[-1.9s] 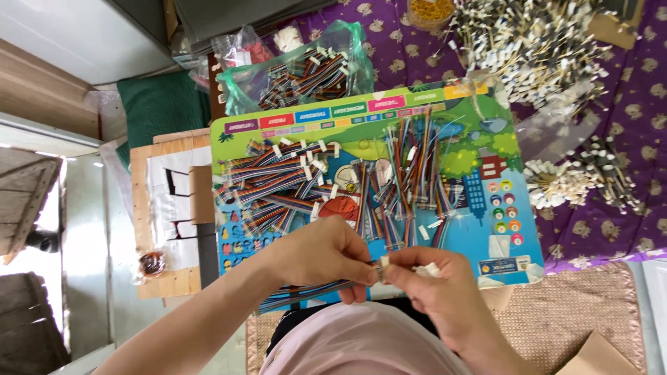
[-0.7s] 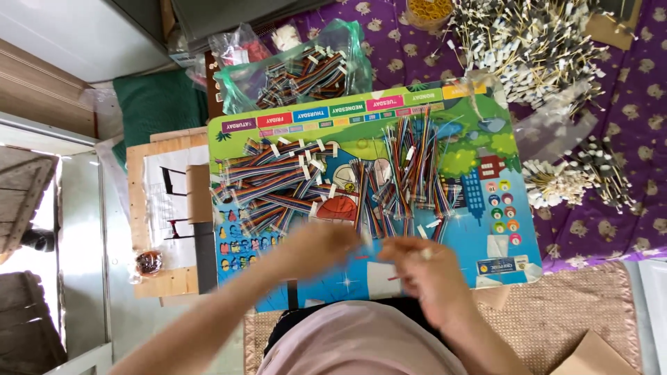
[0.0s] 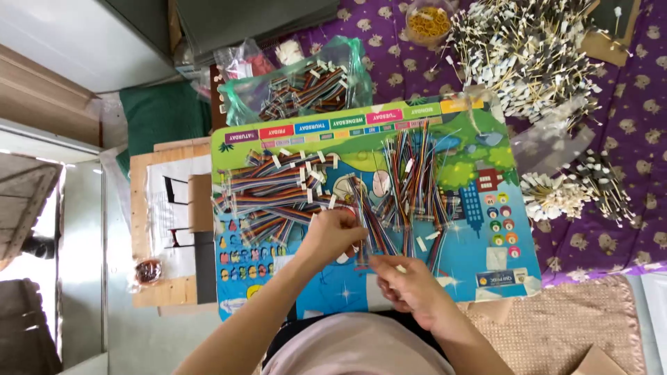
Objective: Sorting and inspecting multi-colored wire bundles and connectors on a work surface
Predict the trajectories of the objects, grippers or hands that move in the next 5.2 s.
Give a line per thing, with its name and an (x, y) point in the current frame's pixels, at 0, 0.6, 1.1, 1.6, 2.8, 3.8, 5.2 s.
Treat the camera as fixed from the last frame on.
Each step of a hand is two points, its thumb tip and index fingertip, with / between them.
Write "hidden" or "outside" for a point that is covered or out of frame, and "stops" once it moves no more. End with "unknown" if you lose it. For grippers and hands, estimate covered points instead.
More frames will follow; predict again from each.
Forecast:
rainbow ribbon cable: (365, 223) (375, 222) (364, 219) (355, 237) (357, 302) (340, 310) (330, 292)
handful of white connectors: (402, 271) (421, 279) (428, 281) (420, 294) (444, 252) (417, 278) (418, 296)
left hand: (364, 233)/(352, 245) (387, 264)/(394, 265) (390, 258)/(386, 271) (346, 186)/(362, 188) (388, 267)/(396, 273) (383, 290)/(386, 303) (373, 281)/(378, 289)
right hand: (370, 261)/(365, 265) (384, 284)/(389, 288) (384, 276)/(398, 293) (377, 292)/(385, 309) (398, 235)/(379, 245) (406, 235)/(388, 230) (390, 267)/(374, 253)

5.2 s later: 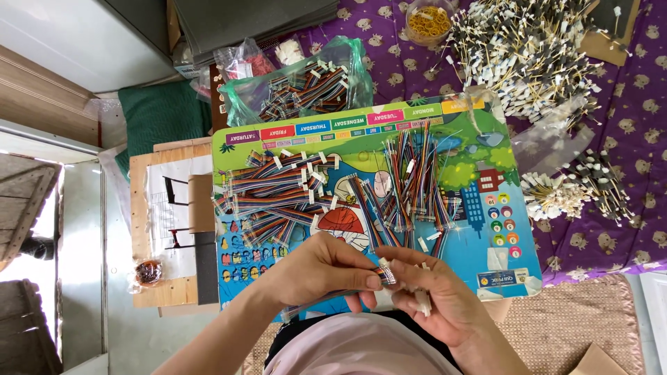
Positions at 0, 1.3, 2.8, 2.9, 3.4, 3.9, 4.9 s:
rainbow ribbon cable: (336, 295) (327, 287) (323, 286) (324, 287) (358, 264) (259, 189) (269, 184)
rainbow ribbon cable: (369, 213) (369, 213) (369, 213) (369, 213) (369, 213) (369, 213) (393, 220)
handful of white connectors: (422, 297) (435, 288) (425, 282) (424, 279) (419, 273) (457, 257) (414, 294)
left hand: (378, 284)/(383, 291) (379, 287)/(371, 298) (375, 277)/(364, 298) (375, 276)/(359, 298) (372, 268)/(355, 287) (329, 196)/(322, 164) (381, 242)/(386, 248)
right hand: (393, 268)/(378, 254) (396, 277)/(392, 268) (383, 276)/(381, 269) (382, 275)/(382, 270) (380, 268)/(380, 260) (462, 216)/(436, 232) (395, 265)/(378, 266)

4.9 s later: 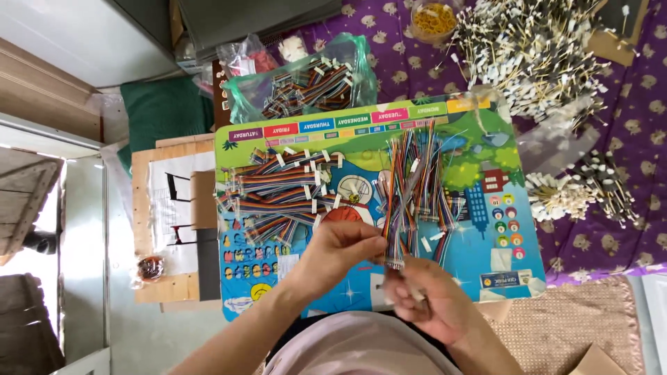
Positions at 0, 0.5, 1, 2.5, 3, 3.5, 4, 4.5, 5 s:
rainbow ribbon cable: (397, 221) (381, 221) (366, 246) (357, 303) (344, 299) (327, 297) stops
handful of white connectors: (417, 295) (426, 287) (422, 306) (424, 282) (430, 285) (442, 289) (443, 287) (434, 282) (438, 292)
left hand: (384, 243)/(389, 249) (390, 240)/(399, 247) (359, 187)/(377, 188) (396, 288)/(398, 301) (388, 284)/(385, 300) (381, 295)/(382, 308) (386, 296)/(377, 308) (377, 301)/(370, 314) (383, 301)/(372, 311)
right hand: (398, 266)/(380, 267) (389, 286)/(376, 286) (380, 310)/(367, 321) (403, 249)/(390, 234) (398, 266)/(390, 261) (409, 283)/(397, 272) (407, 287)/(401, 279) (399, 293)/(392, 284) (402, 289)/(398, 281)

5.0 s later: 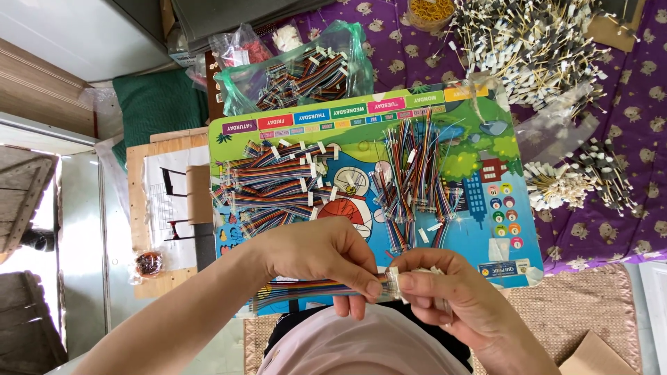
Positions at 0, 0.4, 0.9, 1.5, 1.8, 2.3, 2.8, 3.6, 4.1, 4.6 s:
rainbow ribbon cable: (319, 289) (319, 288) (330, 286) (337, 292) (341, 297) (338, 293) (346, 291) (329, 301) stops
handful of white connectors: (436, 283) (435, 286) (440, 296) (439, 298) (436, 276) (439, 284) (446, 285) (458, 302) (458, 304) (451, 291)
left hand: (380, 295)/(369, 305) (376, 292)/(368, 305) (384, 282)/(387, 289) (388, 277)/(388, 289) (394, 281)/(395, 291) (390, 284)/(391, 296) (396, 284)/(404, 294) (388, 305)/(386, 317) (390, 307)/(385, 318) (390, 307)/(380, 316)
right hand: (399, 281)/(395, 274) (398, 281)/(394, 273) (407, 272)/(391, 258) (412, 265)/(396, 264) (400, 259)/(382, 251) (401, 271)/(386, 260) (406, 277)/(397, 261) (418, 290)/(408, 277) (415, 293)/(408, 282) (409, 292)/(403, 284)

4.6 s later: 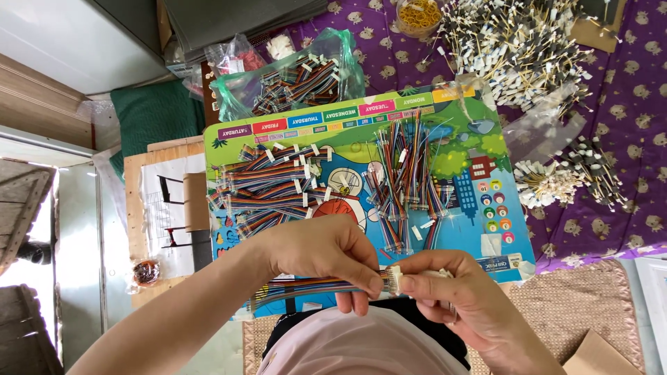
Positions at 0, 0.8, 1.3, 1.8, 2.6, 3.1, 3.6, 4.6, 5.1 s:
rainbow ribbon cable: (320, 288) (319, 285) (324, 281) (342, 264) (293, 182) stops
rainbow ribbon cable: hidden (387, 216) (387, 216) (387, 216) (387, 216) (381, 231) (375, 200) (369, 260) (367, 268)
handful of white connectors: (442, 279) (431, 271) (429, 269) (429, 266) (471, 257) (424, 285) (429, 271) (440, 246) (449, 253)
left hand: (381, 291)/(372, 302) (381, 285)/(369, 296) (386, 272)/(372, 288) (375, 269)/(358, 281) (339, 203)/(348, 198) (380, 235)/(379, 238) (392, 255)/(399, 263) (403, 236)/(401, 251) (404, 243)/(412, 248)
right hand: (402, 282)/(396, 274) (396, 277)/(391, 269) (392, 270)/(390, 263) (392, 265)/(392, 257) (466, 220)/(445, 229) (405, 242)/(380, 262) (390, 267)/(389, 275) (411, 216)/(401, 230) (416, 222)/(408, 227)

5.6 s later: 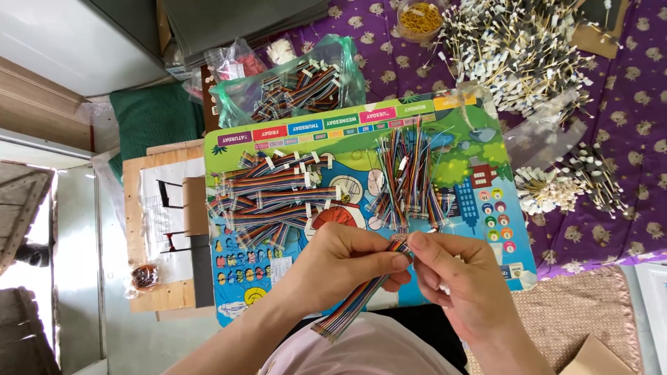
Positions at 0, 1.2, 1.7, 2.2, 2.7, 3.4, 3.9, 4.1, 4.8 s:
rainbow ribbon cable: (362, 292) (350, 304) (341, 298) (328, 295) (326, 293) (324, 289) (346, 279) (357, 266) (293, 211)
handful of white connectors: (447, 276) (429, 280) (431, 293) (438, 291) (442, 289) (425, 281) (428, 280) (427, 275) (480, 271)
left hand: (406, 261)/(402, 278) (395, 285)/(401, 296) (384, 280)/(388, 290) (378, 293)/(382, 303) (385, 291)/(381, 303) (382, 283)/(370, 299) (380, 276)/(369, 298) (373, 267)/(354, 275) (366, 219)/(365, 224)
right hand: (415, 240)/(421, 272) (414, 257)/(405, 250) (400, 263)/(387, 252) (405, 280)/(396, 271) (402, 282)/(394, 273) (392, 279)/(390, 270) (390, 277)/(392, 271) (391, 271)/(391, 264) (466, 235)/(452, 236)

